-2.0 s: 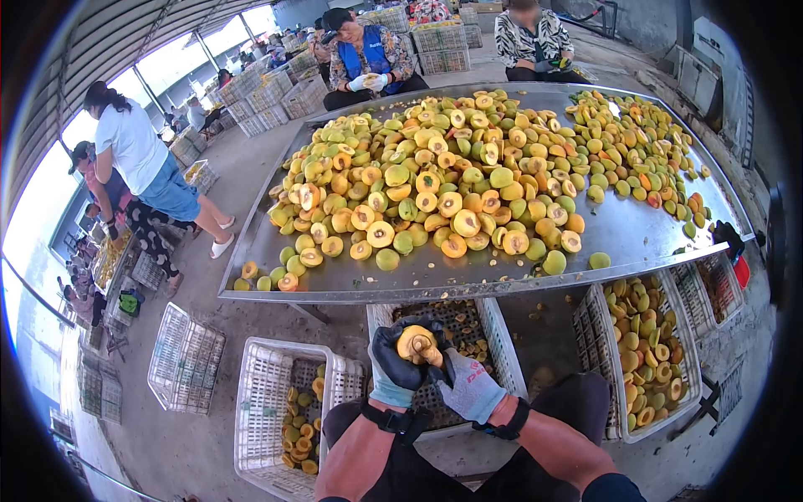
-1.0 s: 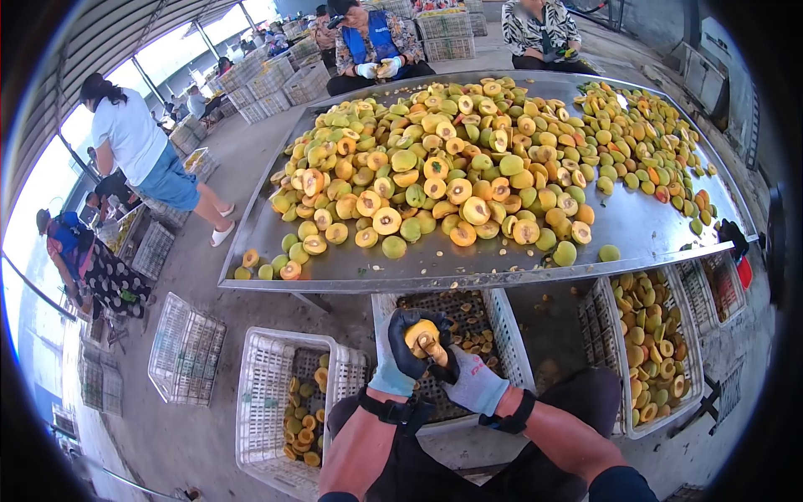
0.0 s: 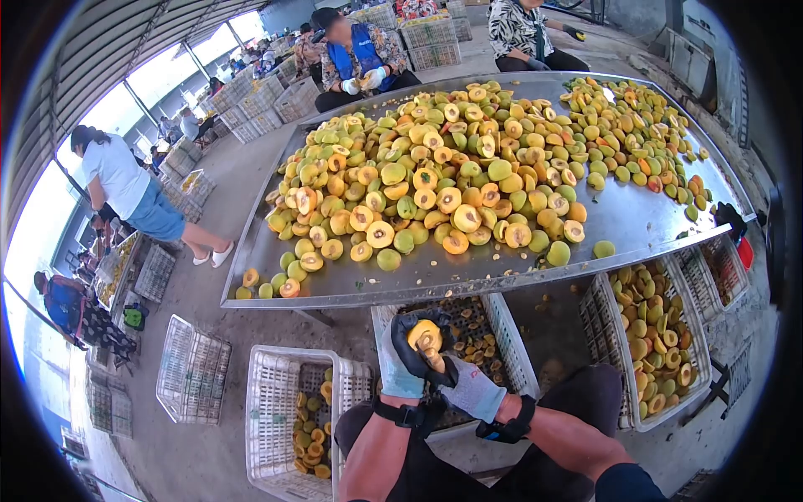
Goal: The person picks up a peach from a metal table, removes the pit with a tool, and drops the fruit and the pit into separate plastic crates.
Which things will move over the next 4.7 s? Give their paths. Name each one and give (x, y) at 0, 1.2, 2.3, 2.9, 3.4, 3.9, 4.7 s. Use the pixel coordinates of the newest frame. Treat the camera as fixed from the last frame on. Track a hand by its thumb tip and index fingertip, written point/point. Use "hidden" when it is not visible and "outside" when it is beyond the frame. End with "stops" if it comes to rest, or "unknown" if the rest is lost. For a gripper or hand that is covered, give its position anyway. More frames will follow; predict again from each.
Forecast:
wooden-handled pitting tool: (434, 359) (453, 379) (467, 368) (471, 383) (481, 366) (474, 378) (477, 357)
yellow peach half: (424, 336) (415, 337) (448, 357) (441, 367) hidden hidden hidden
green-skinned peach half: (389, 260) (389, 260) (389, 260) (389, 260) (389, 260) (389, 260) (420, 267)
left hand: (428, 329)/(429, 321) (404, 315)/(413, 322) (447, 358)/(449, 356) (451, 368)/(449, 370) (321, 391)/(303, 392) (394, 276)/(377, 268) (393, 263)/(382, 263)
right hand: (432, 377)/(433, 369) (473, 390)/(471, 381) (485, 384)/(479, 367) (483, 397)/(479, 373) (489, 384)/(488, 366) (495, 390)/(489, 375) (491, 375)/(492, 356)

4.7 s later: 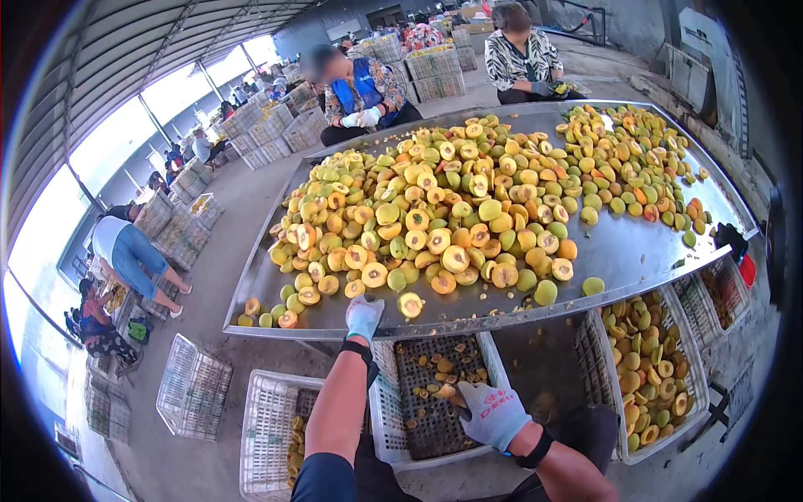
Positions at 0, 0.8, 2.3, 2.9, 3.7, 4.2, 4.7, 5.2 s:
wooden-handled pitting tool: (450, 394) (442, 383) (422, 378) (420, 386) (420, 392) stops
green-skinned peach half: (410, 305) (396, 348) (401, 368) (406, 374) (408, 376) (407, 369) (407, 373) (403, 378)
left hand: (383, 301)/(374, 300) (406, 345)/(401, 334) (420, 363)/(416, 355) (415, 368)/(411, 363) (418, 374)/(413, 367) (410, 363)/(407, 351) (414, 370)/(412, 357) (394, 367)/(412, 361)
right hand: (463, 411)/(465, 393) (446, 402)/(451, 380) (422, 404)/(431, 389) (422, 410)/(426, 397) (423, 417)/(424, 398) (409, 412)/(408, 403) (407, 415)/(404, 400) (412, 420)/(410, 409)

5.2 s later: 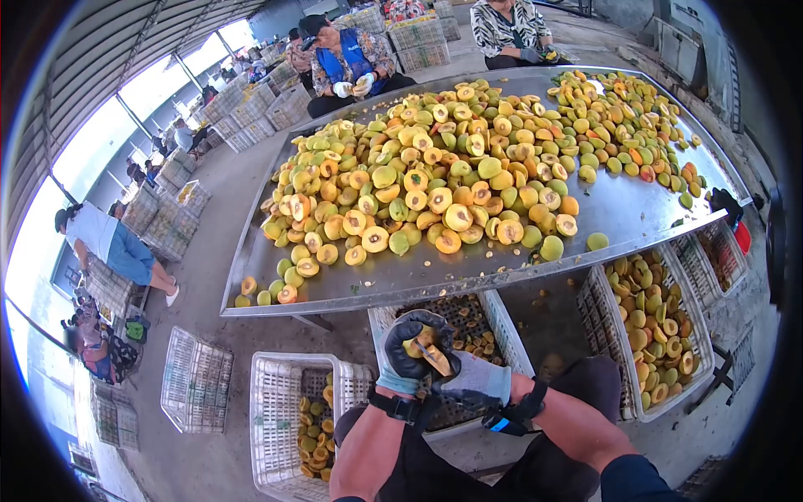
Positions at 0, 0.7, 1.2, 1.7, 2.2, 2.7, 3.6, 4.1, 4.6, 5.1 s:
wooden-handled pitting tool: (437, 359) (440, 355) (456, 363) (471, 365) (509, 340) (497, 345) (428, 347) (432, 338) (426, 342) (438, 354)
green-skinned peach half: (420, 340) (407, 333) (432, 352) hidden hidden hidden hidden hidden hidden hidden
orange peach half: (448, 242) (448, 242) (448, 242) (448, 242) (437, 242) (427, 262) (401, 331) (410, 335) (407, 333) (424, 334)
left hand: (411, 329)/(429, 321) (398, 316)/(414, 310) (438, 356)/(438, 340) (323, 387)/(306, 376) (454, 242)/(438, 245) (428, 261)/(431, 262) (395, 328)/(413, 317) (425, 326)/(424, 319) (419, 329)/(424, 330) (411, 327)/(426, 321)
right hand: (433, 386)/(429, 375) (461, 367)/(461, 356) (471, 379)/(470, 365) (493, 380)/(491, 371) (516, 358)/(517, 331) (500, 364)/(501, 340) (434, 373)/(438, 359) (437, 370)/(444, 353) (432, 374)/(439, 356) (436, 375)/(435, 370)

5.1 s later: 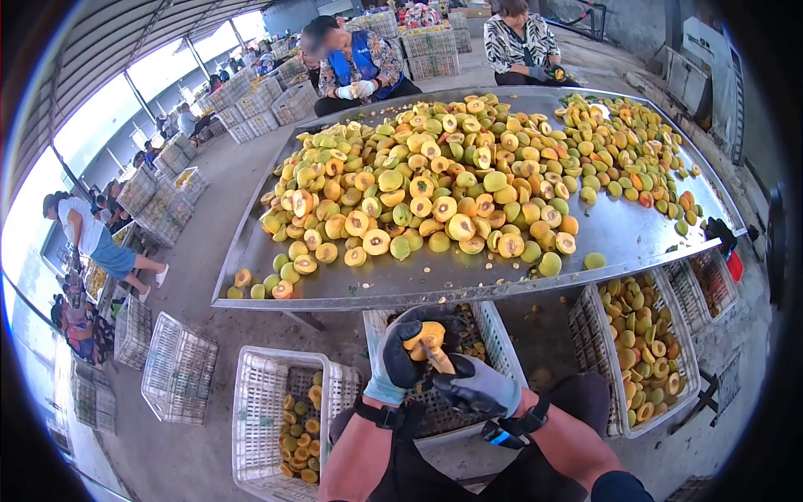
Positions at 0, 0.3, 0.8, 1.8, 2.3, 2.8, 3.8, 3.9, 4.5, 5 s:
wooden-handled pitting tool: (439, 359) (431, 360) (436, 359) (455, 354) (456, 357) (453, 355) (443, 369) (447, 371) (452, 373) (428, 371)
orange peach half: (425, 339) (424, 339) (432, 341) (427, 335) (431, 333) (426, 341) (435, 346) (436, 350) (373, 339) (416, 353)
left hand: (413, 331)/(427, 326) (425, 335)/(426, 327) (431, 336)/(427, 330) (423, 328)/(430, 315) (436, 346)/(439, 326) (416, 333)/(434, 323) (440, 349)/(439, 332) (439, 354)/(438, 333) (355, 318)/(384, 324) (402, 337)/(424, 334)
right hand: (437, 380)/(435, 375) (428, 385)/(433, 370) (437, 387)/(443, 373) (452, 375)/(447, 379) (465, 367)/(458, 391) (448, 376)/(442, 377) (442, 392)/(441, 374) (448, 397)/(445, 383) (455, 395)/(455, 377) (426, 397)/(423, 381)

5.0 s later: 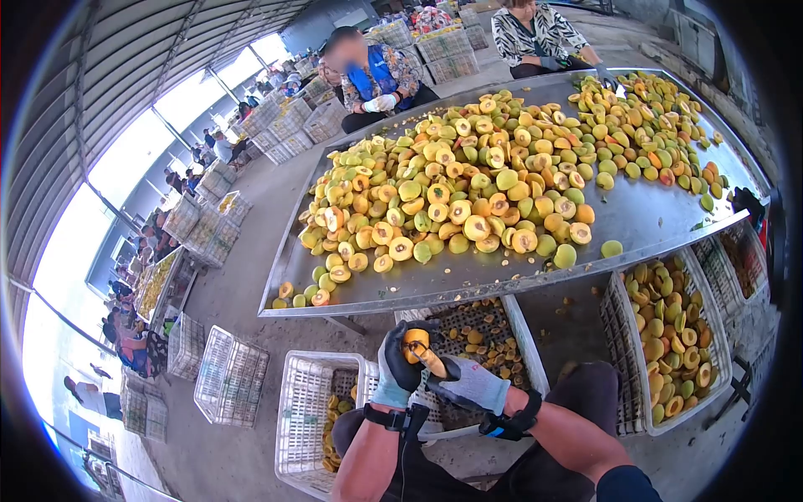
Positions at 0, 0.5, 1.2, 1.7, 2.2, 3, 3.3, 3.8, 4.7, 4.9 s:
wooden-handled pitting tool: (432, 361) (438, 367) (473, 364) (486, 366) (492, 361) (458, 352) (451, 345) (448, 345) (440, 349) (441, 349)
orange peach half: (415, 344) (418, 350) (349, 353) hidden hidden hidden hidden hidden hidden hidden
yellow peach half: (384, 264) (384, 264) (384, 264) (384, 264) (383, 279) (379, 320) (412, 327) (423, 331) (425, 336) (427, 337)
left hand: (406, 331)/(429, 329) (423, 347)/(425, 338) (363, 350)/(349, 356) (326, 381)/(310, 383) (391, 259)/(379, 260) (377, 317)/(390, 308) (416, 331)/(419, 315) (441, 336)/(431, 321) stops
right hand: (427, 384)/(428, 371) (434, 388)/(435, 391) (493, 381)/(493, 372) (503, 377)/(506, 370) (500, 378)/(503, 359) (466, 373)/(465, 349) (451, 363)/(455, 349) (448, 365)/(456, 353) (442, 371)/(448, 360) (444, 374)/(449, 361)

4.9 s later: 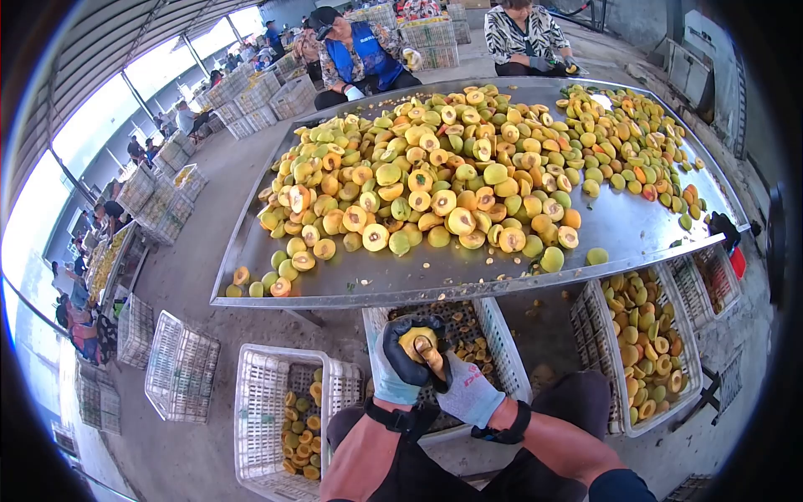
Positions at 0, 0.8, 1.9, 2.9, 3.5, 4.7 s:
wooden-handled pitting tool: (432, 356) (431, 353) (433, 350) (435, 359) (437, 365) (451, 350)
yellow peach half: (418, 343) (415, 342) (422, 337) (427, 341) (428, 348) (396, 347)
left hand: (429, 342)/(419, 330) (419, 336)/(420, 327) (435, 325)/(432, 324) (429, 337)/(430, 330) (429, 340)/(432, 332) (400, 323)/(414, 323)
right hand: (436, 384)/(441, 370) (425, 381)/(427, 360) (431, 378)/(436, 357) (434, 383)/(439, 365) (434, 391)/(433, 381) (468, 367)/(468, 353)

